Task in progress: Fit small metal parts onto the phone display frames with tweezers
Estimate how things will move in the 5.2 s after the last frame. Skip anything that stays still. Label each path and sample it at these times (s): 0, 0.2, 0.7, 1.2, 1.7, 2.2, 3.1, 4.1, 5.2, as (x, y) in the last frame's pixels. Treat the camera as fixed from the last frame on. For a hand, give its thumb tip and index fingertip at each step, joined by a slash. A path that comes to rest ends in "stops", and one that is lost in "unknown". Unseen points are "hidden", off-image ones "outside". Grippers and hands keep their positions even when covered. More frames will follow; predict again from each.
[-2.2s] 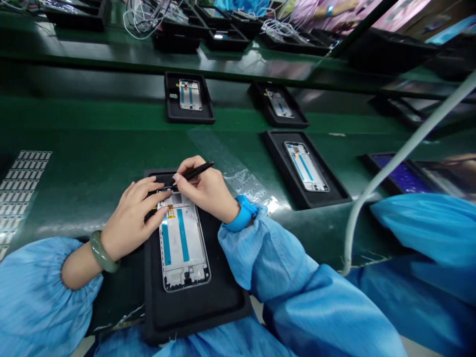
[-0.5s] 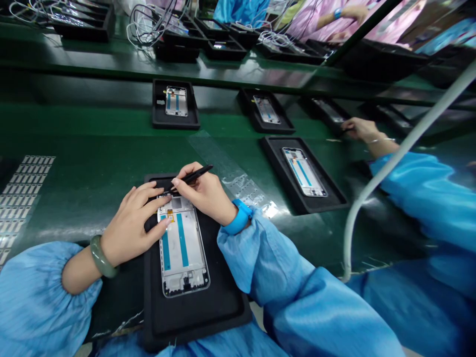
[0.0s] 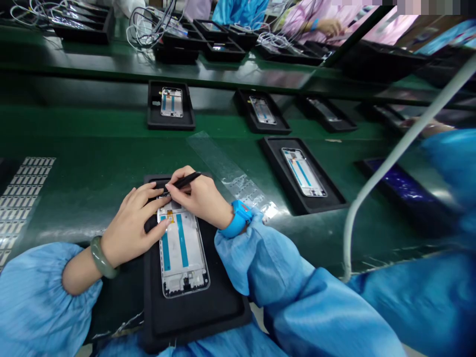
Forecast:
black tweezers: (183, 181) (186, 173) (185, 177) (204, 170) (148, 98) (172, 114) (248, 239) (314, 202) (294, 168)
black tray with phone display frame: (190, 259) (190, 259) (190, 259) (189, 252) (91, 146) (33, 97) stops
black tray with phone display frame: (170, 104) (170, 104) (170, 104) (170, 104) (170, 104) (142, 100) (183, 213) (185, 256) (185, 256)
left hand: (167, 219)/(171, 199) (166, 219)/(171, 199) (166, 219)/(171, 200) (163, 217)/(169, 201) (29, 158)/(26, 145) (100, 177)/(97, 165) (89, 132)/(80, 126) (249, 220)/(251, 205) (241, 201)/(233, 196)
right hand: (169, 185)/(171, 184) (171, 182)/(173, 180) (172, 181)/(174, 180) (197, 175)/(197, 171) (141, 106)/(151, 109) (169, 116)/(175, 114) (234, 234)/(241, 243) (309, 189)/(291, 195) (277, 157)/(262, 154)

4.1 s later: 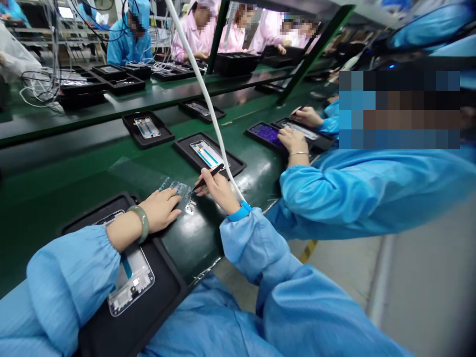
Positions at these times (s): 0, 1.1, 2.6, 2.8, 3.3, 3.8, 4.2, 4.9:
black tweezers: (210, 176) (160, 165) (113, 198) (114, 199) (114, 201) (109, 203) (104, 199) (110, 197)
small metal part: hidden (136, 195) (92, 225) (92, 226) (93, 226) hidden hidden hidden
left hand: (179, 210)/(181, 198) (140, 203)/(142, 201) (106, 255)/(97, 238) (107, 255)/(98, 238) (106, 256)/(98, 239) (105, 256)/(103, 232) stops
right hand: (201, 169)/(200, 178) (141, 164)/(143, 163) (90, 207)/(99, 206) (90, 209)/(97, 208) (90, 211)/(96, 209) (87, 215)/(91, 209) (83, 212)/(89, 207) (90, 206)/(94, 204)

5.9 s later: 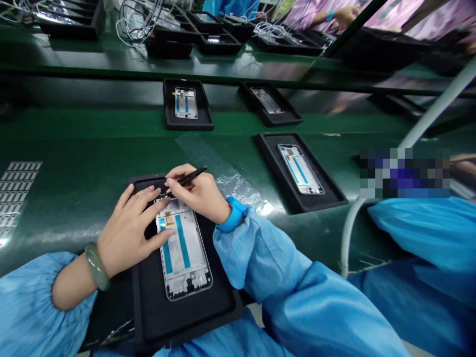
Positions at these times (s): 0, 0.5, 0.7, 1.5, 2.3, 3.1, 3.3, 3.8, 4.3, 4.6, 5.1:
black tweezers: (187, 178) (186, 179) (178, 184) (178, 174) (180, 172) (186, 109) (197, 131) (241, 223) (316, 208) (304, 204) (283, 197)
black tray with phone display frame: (186, 257) (186, 257) (186, 257) (186, 257) (184, 244) (88, 104) stops
black tray with phone display frame: (187, 104) (187, 104) (187, 104) (187, 104) (187, 104) (162, 103) (169, 100) (184, 217) (185, 249) stops
left hand: (169, 228)/(168, 199) (169, 228)/(168, 199) (169, 228)/(168, 199) (170, 228)/(167, 199) (163, 221)/(162, 197) (96, 188)/(91, 171) (100, 189)/(96, 174) (111, 193)/(110, 177) (181, 222)/(188, 198) (252, 244)/(255, 222) (249, 237)/(259, 224)
right hand: (169, 180)/(167, 179) (168, 182)/(164, 181) (163, 186)/(159, 184) (166, 177)/(161, 175) (181, 173)/(176, 169) (180, 111)/(185, 107) (195, 107)/(204, 106) (232, 224)/(235, 228) (322, 190)/(288, 205) (297, 190)/(278, 209) (278, 177)/(271, 201)

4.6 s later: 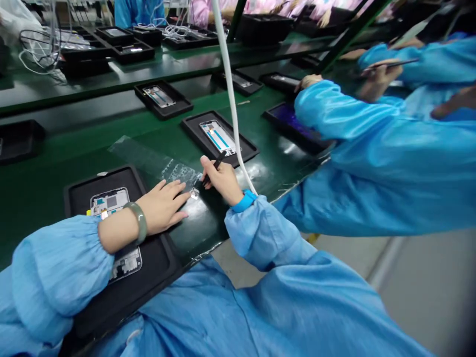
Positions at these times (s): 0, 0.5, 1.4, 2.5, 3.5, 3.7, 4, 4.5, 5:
black tweezers: (214, 167) (202, 167) (126, 166) (117, 186) (116, 186) (117, 186) (115, 190) (107, 175) (109, 181)
small metal part: hidden (195, 190) (104, 197) (90, 207) (90, 206) (90, 207) hidden hidden hidden
left hand: (186, 214)/(189, 196) (189, 210)/(197, 196) (116, 199)/(113, 212) (95, 226)/(95, 219) (96, 225)/(95, 216) (96, 225)/(100, 213) (97, 225)/(104, 212) (108, 232)/(105, 211) (108, 233)/(104, 210)
right hand: (202, 158)/(203, 178) (191, 153)/(197, 173) (98, 168)/(111, 174) (94, 197)/(108, 193) (95, 199)/(108, 195) (95, 200)/(107, 196) (97, 199)/(104, 195) (88, 190)/(98, 183) (92, 196)/(99, 190)

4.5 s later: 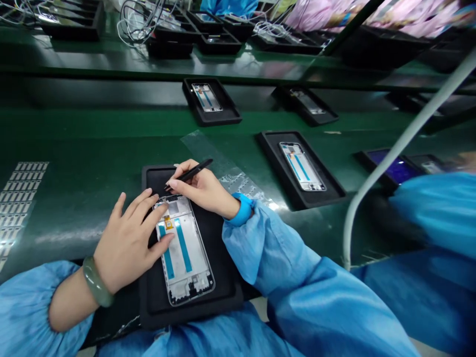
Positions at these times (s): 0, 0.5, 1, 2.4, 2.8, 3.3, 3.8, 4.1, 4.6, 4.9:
black tweezers: (190, 174) (190, 181) (187, 183) (171, 189) (185, 181) (185, 184) (185, 182) (185, 184) (180, 183) (182, 178)
right hand: (168, 184)/(175, 178) (170, 191)/(175, 186) (169, 192)/(173, 187) (166, 194)/(165, 192) (169, 190)/(173, 185) (167, 192)/(171, 188) (168, 191)/(172, 188) (168, 192)/(171, 189) (164, 192)/(165, 190) (166, 189)/(169, 186)

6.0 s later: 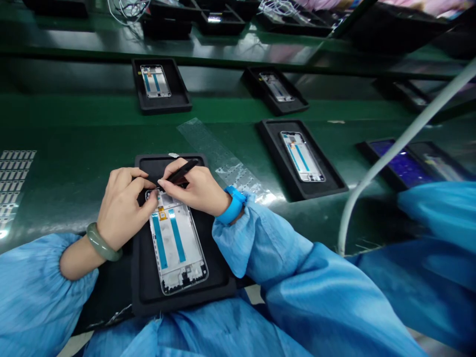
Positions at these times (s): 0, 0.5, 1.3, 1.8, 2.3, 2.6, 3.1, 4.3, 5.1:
black tweezers: (178, 174) (179, 172) (177, 169) (177, 165) (174, 166) (174, 169) (175, 170) (210, 105) (281, 160)
black tray with phone display frame: (180, 238) (180, 238) (180, 238) (180, 238) (180, 238) (180, 238) (180, 238) (162, 159) (173, 83)
black tray with phone display frame: (159, 84) (159, 84) (159, 84) (159, 84) (159, 84) (159, 84) (159, 84) (114, 78) (110, 112)
left hand: (154, 191)/(153, 188) (155, 189)/(152, 190) (161, 208)/(153, 189) (162, 209)/(152, 189) (163, 210)/(153, 189) (163, 210)/(153, 189) (163, 209)/(153, 189) (119, 113)/(114, 110) (98, 170)/(84, 158)
right hand: (162, 182)/(164, 180) (162, 180)/(166, 177) (162, 179)/(164, 177) (161, 178)/(164, 174) (159, 178)/(163, 173) (158, 180)/(160, 177) (161, 180)/(162, 178) (209, 113)/(207, 110) (266, 153)/(259, 164)

